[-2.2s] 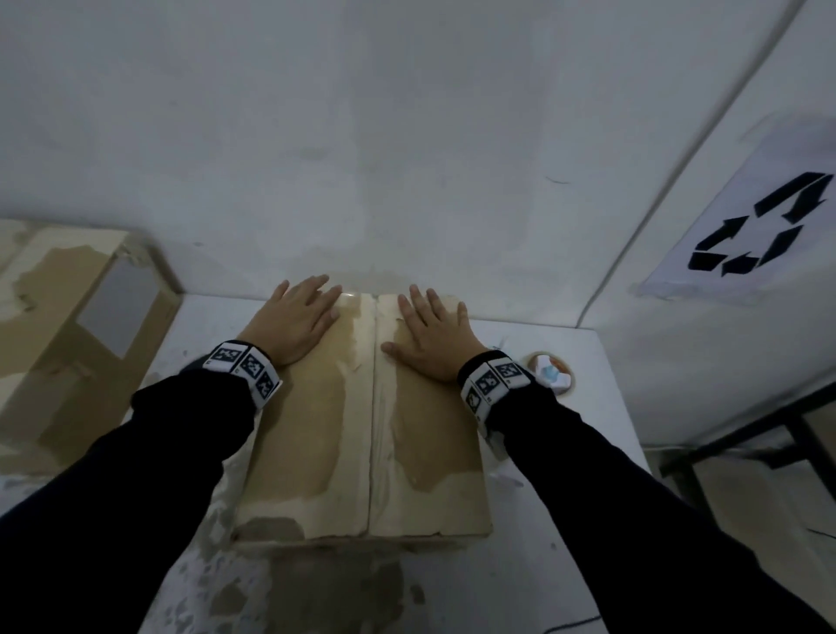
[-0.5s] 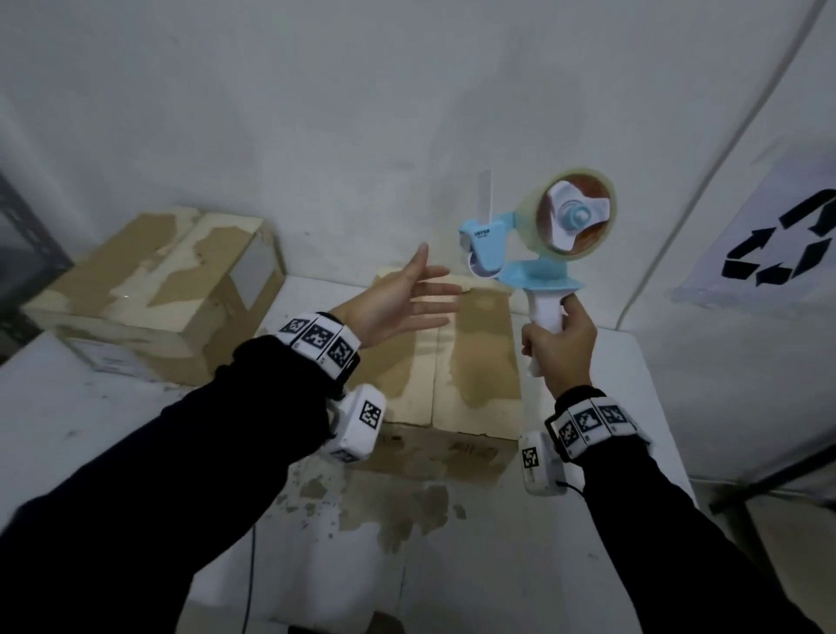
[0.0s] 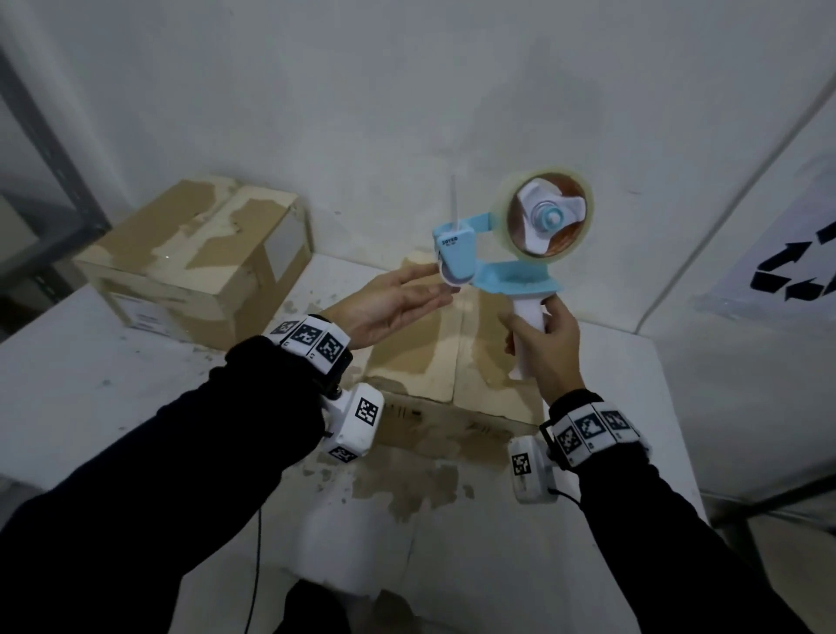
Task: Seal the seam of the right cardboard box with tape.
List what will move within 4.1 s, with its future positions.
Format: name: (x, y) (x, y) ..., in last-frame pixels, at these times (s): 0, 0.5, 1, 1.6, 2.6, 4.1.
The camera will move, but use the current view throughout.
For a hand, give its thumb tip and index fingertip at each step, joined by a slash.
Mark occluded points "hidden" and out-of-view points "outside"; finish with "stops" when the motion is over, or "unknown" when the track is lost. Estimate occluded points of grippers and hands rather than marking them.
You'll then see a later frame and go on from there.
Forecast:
blue and white tape dispenser: (520, 259) (429, 328) (415, 347) (425, 343) (428, 356) (607, 373)
left hand: (429, 292)/(439, 269) (367, 367)/(376, 354) (369, 383)/(349, 367) (375, 383)/(347, 371) (369, 390)/(370, 387) (419, 392)/(430, 373)
right hand: (502, 317)/(516, 301) (437, 388)/(448, 358) (420, 392)/(431, 393) (431, 389)/(443, 392) (450, 402)/(452, 394) (619, 419)/(640, 417)

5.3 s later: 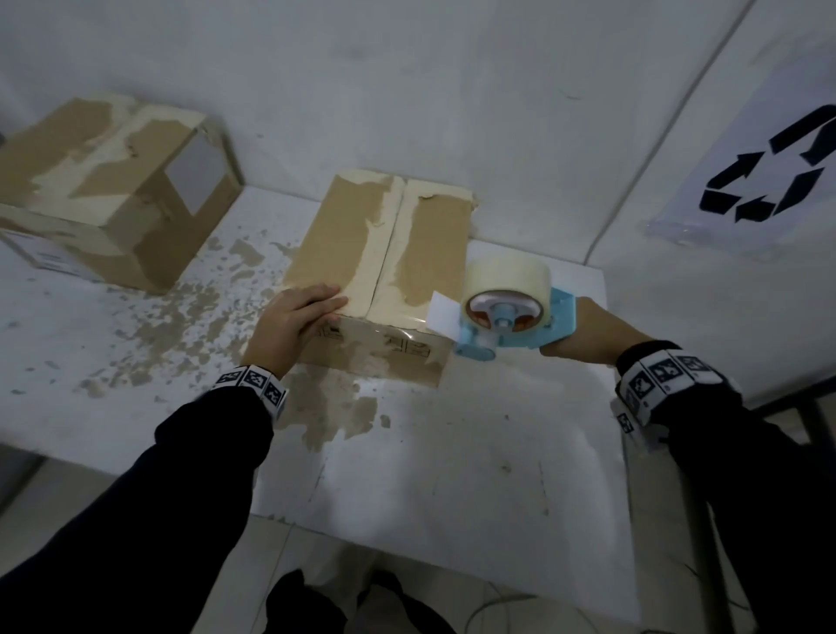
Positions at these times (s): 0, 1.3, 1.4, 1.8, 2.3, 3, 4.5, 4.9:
brown cardboard box with torn patches: (381, 275) (381, 275) (381, 275) (381, 275) (381, 275) (381, 275) (358, 257) (320, 234)
blue and white tape dispenser: (507, 318) (500, 357) (492, 352) stops
left hand: (327, 314)/(339, 297) (329, 311)/(340, 297) (331, 311)/(342, 298) (302, 309)/(322, 289) (285, 311)/(309, 290) (286, 305)/(309, 287) (257, 260)/(265, 248) (229, 238)/(227, 230)
right hand: (546, 350)/(546, 338) (505, 335)/(526, 357) (503, 297)/(509, 321) (329, 316)/(334, 303) (314, 319)/(309, 299) (346, 318)/(354, 304) (425, 289)/(430, 277) (375, 258)/(380, 254)

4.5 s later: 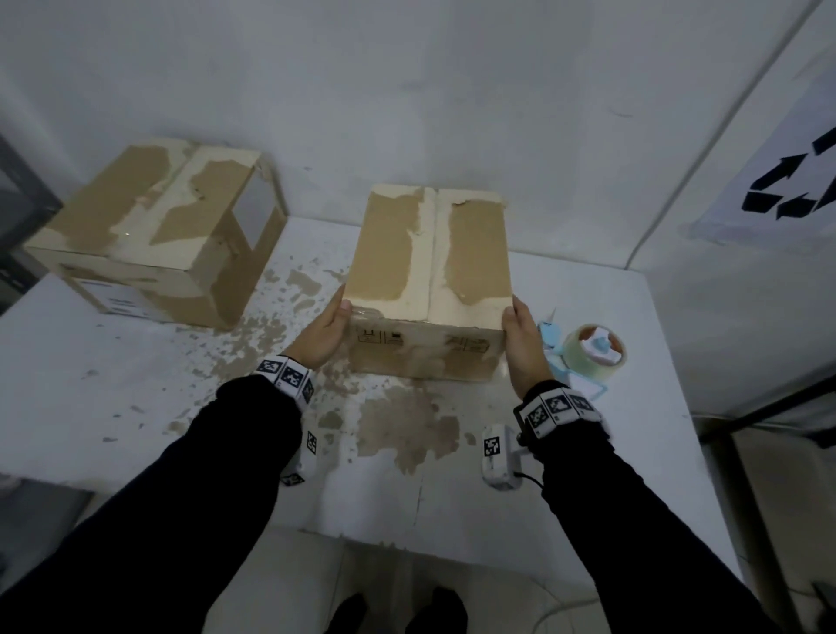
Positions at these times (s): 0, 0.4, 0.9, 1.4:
brown cardboard box with torn patches: (430, 280) (387, 260) stops
left hand: (356, 293)/(346, 279) (312, 272)/(302, 263) (308, 267)/(291, 251) (303, 305)/(307, 261)
right hand: (508, 307)/(506, 295) (455, 281)/(454, 276) (460, 281)/(475, 272) (452, 300)/(466, 285)

